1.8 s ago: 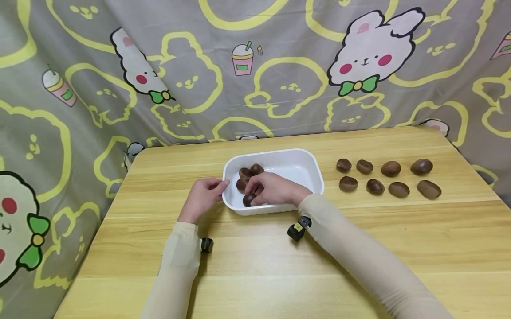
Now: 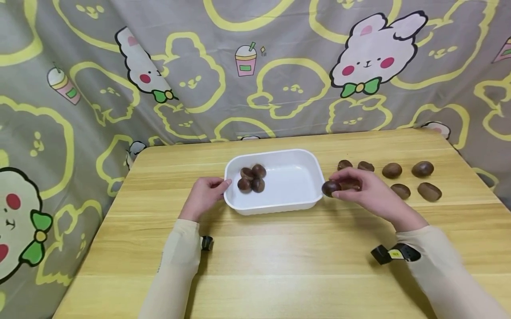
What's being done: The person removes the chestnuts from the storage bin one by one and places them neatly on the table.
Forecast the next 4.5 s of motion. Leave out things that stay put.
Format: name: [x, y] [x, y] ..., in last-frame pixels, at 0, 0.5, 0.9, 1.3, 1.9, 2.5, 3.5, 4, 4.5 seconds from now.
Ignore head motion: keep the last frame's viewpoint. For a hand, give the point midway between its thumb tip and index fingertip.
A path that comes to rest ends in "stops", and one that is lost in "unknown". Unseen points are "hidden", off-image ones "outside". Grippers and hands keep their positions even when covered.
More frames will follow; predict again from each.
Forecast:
dark brown chestnut: [331, 189] [346, 205] [351, 208] [352, 209] [353, 206] stops
right hand: [331, 186] [347, 203] [351, 206] [355, 206] [356, 203] [362, 198] [293, 168] [267, 163] [258, 166]

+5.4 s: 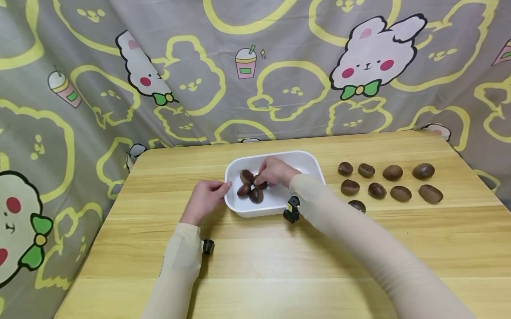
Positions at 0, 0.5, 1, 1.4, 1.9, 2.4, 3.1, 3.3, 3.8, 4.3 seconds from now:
dark brown chestnut: [261, 182] [261, 181] [265, 178] [275, 172] [290, 176] [311, 181] [342, 190] [350, 197] [374, 208] [383, 214]
right hand: [259, 181] [259, 181] [263, 178] [272, 172] [289, 175] [308, 179] [342, 188] [351, 194] [376, 204] [383, 211]

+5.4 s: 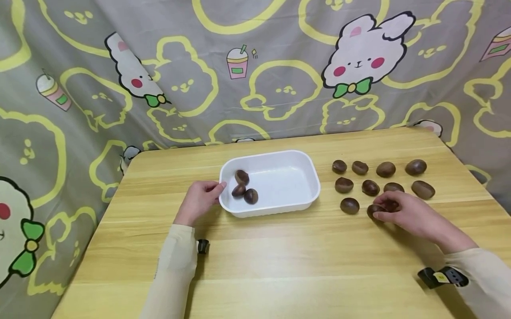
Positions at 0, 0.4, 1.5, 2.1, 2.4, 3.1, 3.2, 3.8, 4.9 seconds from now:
dark brown chestnut: [251, 196] [251, 196] [251, 196] [251, 196] [252, 195] [252, 195] [253, 194] [255, 192] [292, 168]
right hand: [375, 210] [378, 205] [266, 175] [250, 190] [248, 194] [249, 195] [250, 194] [251, 192] [292, 164]

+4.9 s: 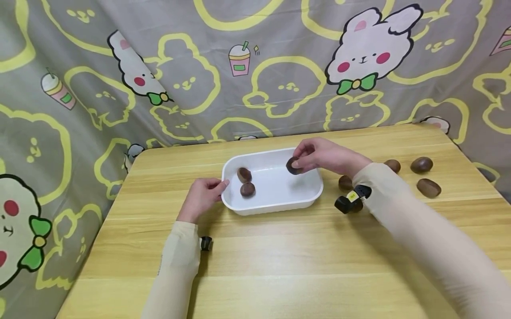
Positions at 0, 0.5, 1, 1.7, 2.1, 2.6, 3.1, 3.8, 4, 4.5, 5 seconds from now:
dark brown chestnut: [295, 166] [323, 165] [349, 166] [400, 191] [408, 209] [405, 213] stops
right hand: [295, 162] [323, 160] [350, 162] [403, 186] [410, 203] [406, 208] [408, 209] [411, 208] [414, 199] [366, 173] [290, 158]

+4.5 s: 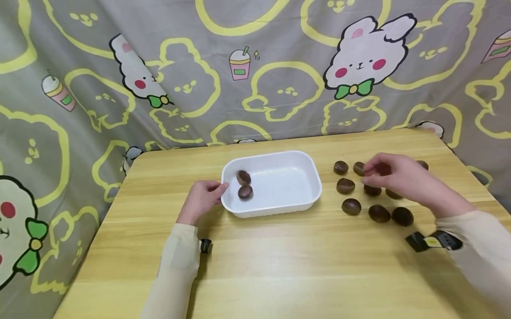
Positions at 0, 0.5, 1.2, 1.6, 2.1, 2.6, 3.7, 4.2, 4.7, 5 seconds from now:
oblong brown chestnut: [244, 177] [244, 177] [244, 177] [244, 177] [242, 180] hidden [240, 191] [247, 186] [255, 180] [267, 181]
right hand: [364, 176] [289, 161] [248, 169] [245, 175] [241, 178] unknown

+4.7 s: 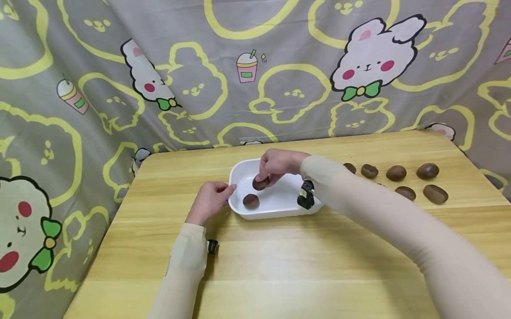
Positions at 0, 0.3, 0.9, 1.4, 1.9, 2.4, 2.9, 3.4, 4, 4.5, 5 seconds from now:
oblong brown chestnut: [261, 182] [273, 183] [301, 177] [330, 174] [359, 178] [379, 184] [418, 198] [443, 215] [446, 220] stops
right hand: [259, 180] [272, 180] [300, 172] [330, 169] [362, 173] [385, 179] [424, 194] [450, 215] [453, 215] unknown

